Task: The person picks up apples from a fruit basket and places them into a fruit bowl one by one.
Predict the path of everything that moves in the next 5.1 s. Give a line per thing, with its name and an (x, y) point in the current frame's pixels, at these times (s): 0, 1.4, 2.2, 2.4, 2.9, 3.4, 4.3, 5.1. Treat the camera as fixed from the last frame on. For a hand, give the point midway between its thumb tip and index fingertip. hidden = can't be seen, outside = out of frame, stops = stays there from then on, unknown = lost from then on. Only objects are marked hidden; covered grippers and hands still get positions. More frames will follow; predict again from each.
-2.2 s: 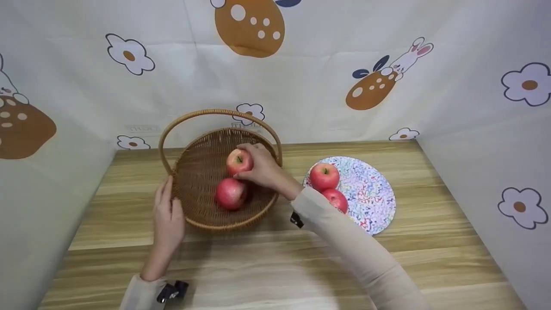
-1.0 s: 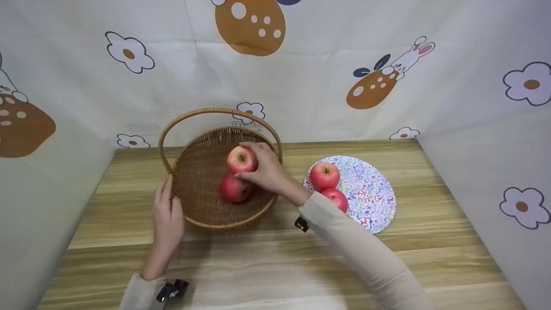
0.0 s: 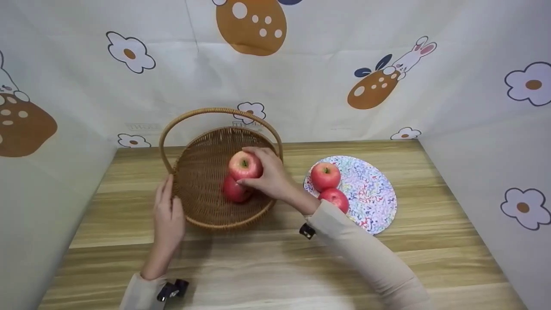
red-yellow apple: (245, 166) (251, 173) (258, 175) (260, 176) (266, 179) (275, 180) (296, 178) (307, 171)
right hand: (238, 168) (243, 175) (250, 176) (252, 177) (258, 180) (268, 180) (288, 180) (301, 173)

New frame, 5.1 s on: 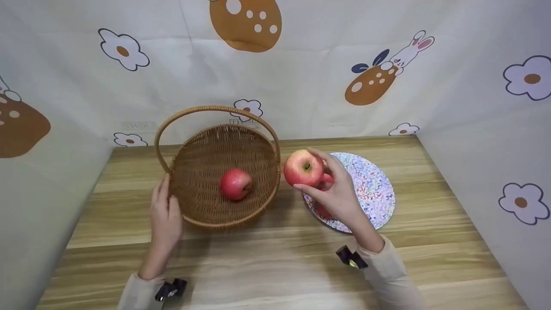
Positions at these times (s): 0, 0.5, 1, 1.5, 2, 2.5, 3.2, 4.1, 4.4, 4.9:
red-yellow apple: (304, 169) (310, 164) (316, 162) (320, 159) (326, 156) (332, 153) (340, 151) (349, 150) stops
right hand: (298, 170) (305, 166) (311, 163) (315, 160) (321, 157) (327, 154) (336, 151) (345, 149) stops

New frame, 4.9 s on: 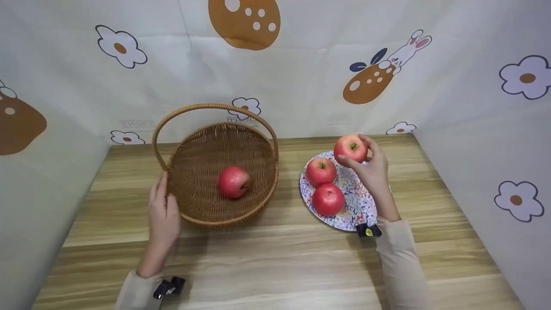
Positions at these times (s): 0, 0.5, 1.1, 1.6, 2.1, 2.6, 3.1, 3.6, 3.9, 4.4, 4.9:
red-yellow apple: (350, 150) (352, 151) (349, 154) (346, 156) stops

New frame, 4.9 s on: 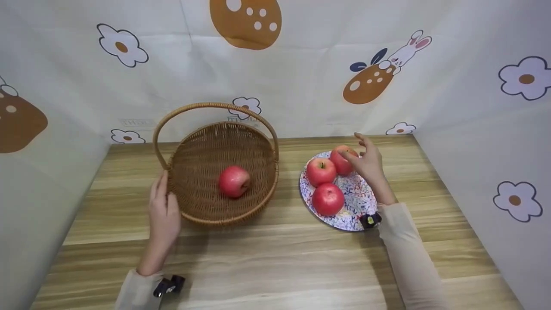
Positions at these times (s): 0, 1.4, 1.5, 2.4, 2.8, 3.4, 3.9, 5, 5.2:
right hand: (345, 145) (323, 144) (321, 145) (302, 150) (291, 155) (269, 163) (256, 166) (238, 162) (236, 161)

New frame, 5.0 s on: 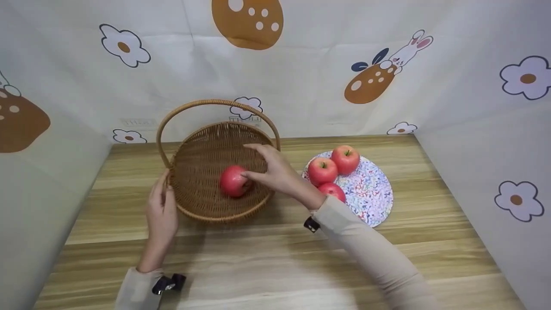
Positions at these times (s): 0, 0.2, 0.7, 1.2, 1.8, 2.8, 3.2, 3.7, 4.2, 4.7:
right hand: (240, 162) (238, 161) (233, 161) (226, 163) (225, 166) (226, 180) (225, 181) (225, 181) (223, 181) (220, 180)

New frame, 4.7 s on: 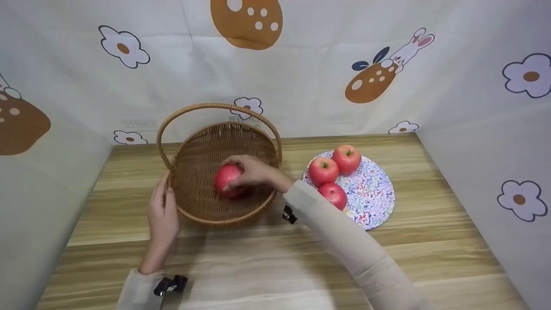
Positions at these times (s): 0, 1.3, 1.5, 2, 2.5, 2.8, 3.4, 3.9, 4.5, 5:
red apple: (230, 180) (229, 174) (229, 174) (228, 172) (233, 172) (235, 173) (238, 173) (241, 177) (246, 181) (253, 183)
right hand: (220, 180) (219, 174) (219, 174) (219, 173) (223, 172) (225, 173) (229, 173) (233, 177) (237, 181) (245, 183)

